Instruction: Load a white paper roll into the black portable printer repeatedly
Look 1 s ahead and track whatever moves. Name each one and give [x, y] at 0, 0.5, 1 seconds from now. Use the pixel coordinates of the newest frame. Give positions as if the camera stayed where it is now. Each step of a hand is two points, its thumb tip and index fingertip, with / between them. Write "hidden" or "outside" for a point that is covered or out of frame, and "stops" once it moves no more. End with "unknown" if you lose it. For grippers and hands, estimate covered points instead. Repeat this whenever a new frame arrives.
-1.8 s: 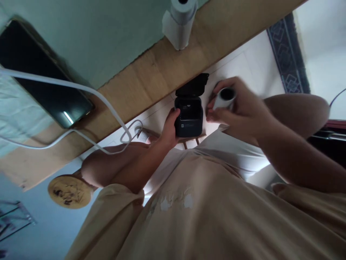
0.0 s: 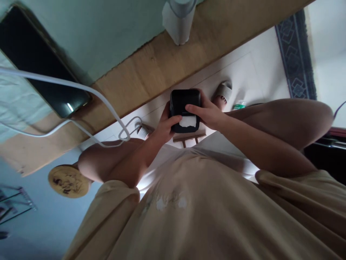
black portable printer: [185, 110] [193, 115] [187, 119]
white paper roll with wide black core: [188, 121] [195, 128] [187, 133]
black smartphone: [42, 61] [42, 61] [49, 59]
right hand: [184, 106]/[187, 93] [191, 113]/[196, 95] [183, 119]/[187, 98]

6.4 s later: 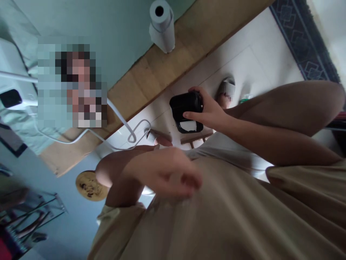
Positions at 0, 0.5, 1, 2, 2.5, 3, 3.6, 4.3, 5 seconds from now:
black portable printer: [187, 112] [188, 118] [187, 115] [190, 115] [190, 118] [192, 119] [191, 122] [192, 122] [194, 121]
white paper roll with wide black core: [188, 126] [190, 130] [190, 126] [192, 117] [194, 120] [180, 95] [144, 34] [137, 42] [137, 42]
white paper roll with narrow core: [162, 26] [162, 26] [162, 26] [162, 26] [162, 26] [162, 26] [159, 16] [156, 7] [219, 107]
left hand: [195, 181]/[192, 181] [165, 111]/[179, 113] [170, 108]/[178, 105] [183, 108]/[185, 111] [183, 110]/[185, 112] [184, 109]/[186, 112] [183, 113]/[186, 116] [184, 112]/[186, 115] [186, 111]/[189, 115]
right hand: [184, 116]/[188, 93] [185, 114]/[187, 97] [184, 106]/[188, 96] [196, 104]/[198, 104] [199, 116]/[191, 107] unknown

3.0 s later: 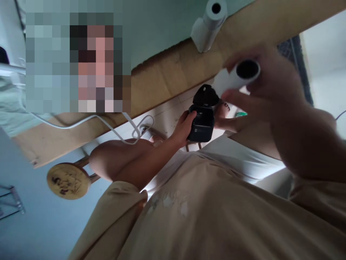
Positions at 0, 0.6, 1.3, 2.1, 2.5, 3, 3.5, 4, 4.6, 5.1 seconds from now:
black portable printer: [202, 121] [201, 125] [203, 124] [205, 123] [204, 124] [205, 125] [205, 122] [211, 126] [205, 129] [210, 130]
white paper roll with wide black core: [199, 95] [187, 25] [172, 31] stops
white paper roll with narrow core: [209, 26] [204, 14] [199, 4] [233, 114] [219, 116] [213, 119] [207, 123] [211, 136] [203, 140] [209, 140]
left hand: [196, 110]/[196, 114] [197, 114]/[197, 117] [197, 113]/[197, 117] [199, 112]/[199, 117] [203, 117]/[199, 116] [202, 121]/[199, 117] [206, 123]/[201, 114] [210, 134]/[204, 109] [199, 117]/[202, 112] [212, 124]/[208, 118]

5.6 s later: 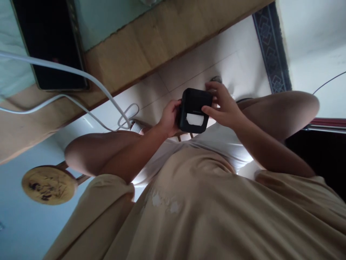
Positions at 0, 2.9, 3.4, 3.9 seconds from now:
black portable printer: [195, 110] [190, 97] stops
white paper roll with narrow core: [195, 120] hidden outside outside
left hand: [183, 99]/[190, 103] [182, 86]/[185, 91] [178, 87]/[181, 92] [182, 86]/[184, 91]

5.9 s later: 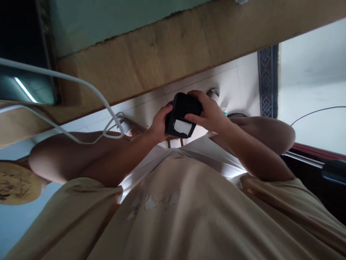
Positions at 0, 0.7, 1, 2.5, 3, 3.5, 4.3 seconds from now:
black portable printer: [184, 115] [183, 114] [185, 113] [184, 122] [184, 124] [185, 125] [189, 123]
white paper roll with wide black core: [182, 127] [182, 123] [188, 114] outside [158, 5] stops
white paper roll with narrow core: [242, 2] [242, 2] [242, 2] [242, 2] outside outside [195, 124]
left hand: [173, 102]/[180, 104] [172, 98]/[178, 107] [181, 103]/[180, 108] [180, 109]/[181, 114] [180, 112]/[182, 116] [181, 112]/[182, 117] [184, 118]/[185, 119]
right hand: [183, 118]/[185, 94] [189, 120]/[188, 95] [209, 101]/[203, 98] [154, 27]/outside unknown

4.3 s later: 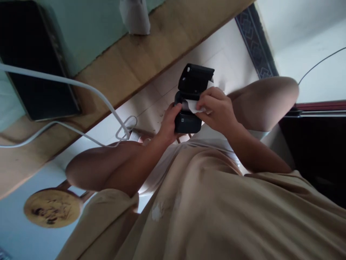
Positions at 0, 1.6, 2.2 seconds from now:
black portable printer: [189, 107] [197, 108] [194, 103]
white paper roll with narrow core: [195, 106] [201, 121] [194, 118]
black smartphone: [37, 61] [37, 61] [37, 69]
left hand: [183, 102]/[184, 105] [106, 104]/[92, 92] [27, 91]/[17, 86]
right hand: [195, 111]/[196, 112] [193, 102]/[191, 87] [189, 103]/[191, 85]

